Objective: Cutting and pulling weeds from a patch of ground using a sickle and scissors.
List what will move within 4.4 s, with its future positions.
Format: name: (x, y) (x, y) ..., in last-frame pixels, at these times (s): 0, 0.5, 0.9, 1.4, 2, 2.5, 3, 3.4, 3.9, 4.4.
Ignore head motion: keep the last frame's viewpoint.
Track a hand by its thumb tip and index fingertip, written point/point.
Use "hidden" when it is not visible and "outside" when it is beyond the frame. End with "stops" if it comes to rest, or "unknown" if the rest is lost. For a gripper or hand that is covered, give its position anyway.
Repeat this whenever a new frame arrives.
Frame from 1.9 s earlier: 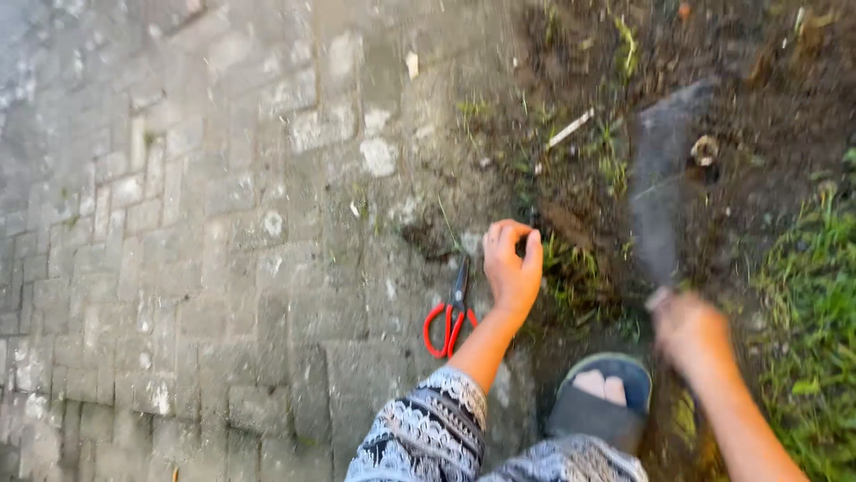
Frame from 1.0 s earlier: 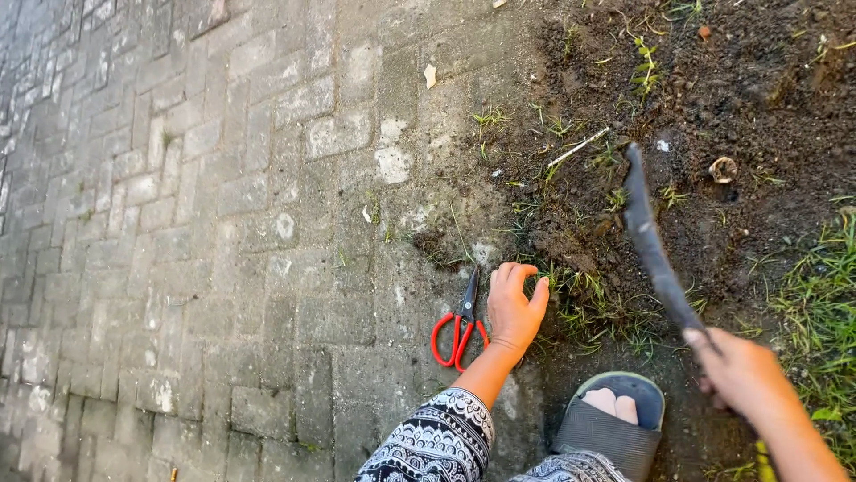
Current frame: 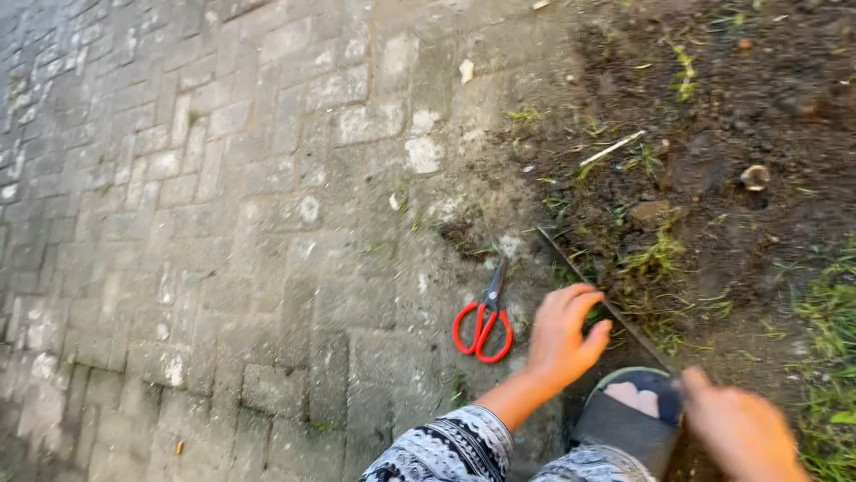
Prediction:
curved sickle with yellow-marked handle: (618, 316) (630, 304) (662, 264) (714, 203) (814, 264) (802, 299) (637, 331) (625, 323) stops
red-handled scissors: (486, 315) (510, 297) (475, 329) (437, 330) (429, 329) (417, 327) (431, 308) (466, 299) (485, 293) (485, 293)
clump of cut weeds: (649, 265) (731, 233) (731, 233) (752, 183) (808, 187) (769, 171) (769, 171) (769, 171) (786, 250) (813, 179)
thin white stick: (611, 149) (611, 149) (611, 149) (714, 66) (753, 48) stops
left hand: (606, 325)/(595, 292) (532, 338)/(509, 290) (497, 360)/(472, 316) (464, 361)/(433, 319) (461, 358)/(434, 321) (444, 353)/(413, 318) (461, 334)/(433, 297) (484, 333)/(460, 293) (499, 346)/(481, 299) (496, 340)/(483, 301)
right hand: (703, 388)/(716, 386) (702, 364)/(721, 369) (615, 312)/(624, 309) (758, 279)/(769, 293) (855, 368)/outside (836, 405)/(838, 406) (692, 382)/(715, 377) (731, 219)/(771, 175) (809, 294)/(784, 256) (819, 185)/(842, 174)

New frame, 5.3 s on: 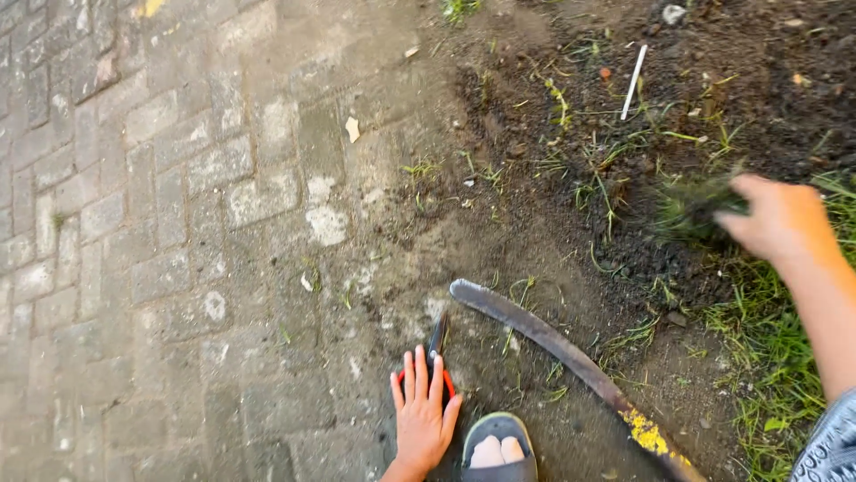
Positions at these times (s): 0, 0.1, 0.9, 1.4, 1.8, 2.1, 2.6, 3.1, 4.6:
clump of cut weeds: (695, 210) (702, 213) (591, 145) (694, 181) (591, 253) (707, 229) (668, 210) (707, 169) (633, 163)
right hand: (720, 214)/(733, 191) (729, 196)/(742, 176) (608, 201)/(571, 172) (697, 198)/(693, 163) (617, 252)/(608, 236) (703, 251)/(704, 211) (676, 217)/(685, 197) (710, 171)/(725, 150) (622, 170)/(624, 152)

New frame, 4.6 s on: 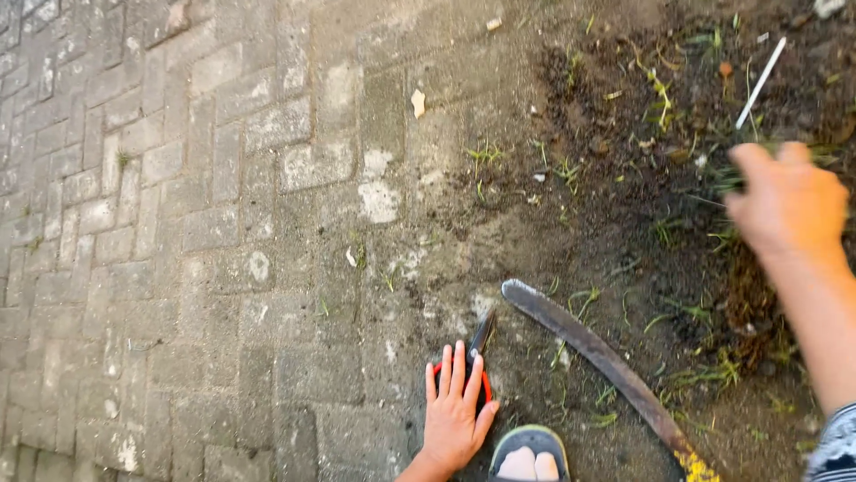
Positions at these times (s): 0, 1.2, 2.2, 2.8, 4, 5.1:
clump of cut weeds: (742, 187) (646, 249) (742, 210) (766, 241) (785, 251) (755, 290)
right hand: (724, 193)/(730, 173) (658, 246)/(657, 226) (729, 217)/(745, 198) (758, 264)/(749, 236) (776, 268)/(796, 249) (750, 296)/(755, 259)

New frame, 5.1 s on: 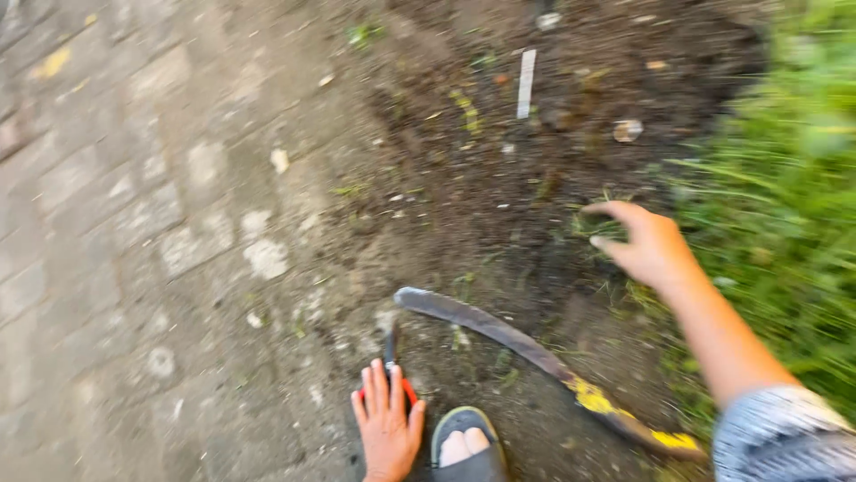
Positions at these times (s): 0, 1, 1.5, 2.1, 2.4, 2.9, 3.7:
clump of cut weeds: (605, 241) outside hidden hidden hidden hidden hidden
right hand: (602, 248)/(598, 215) outside unknown

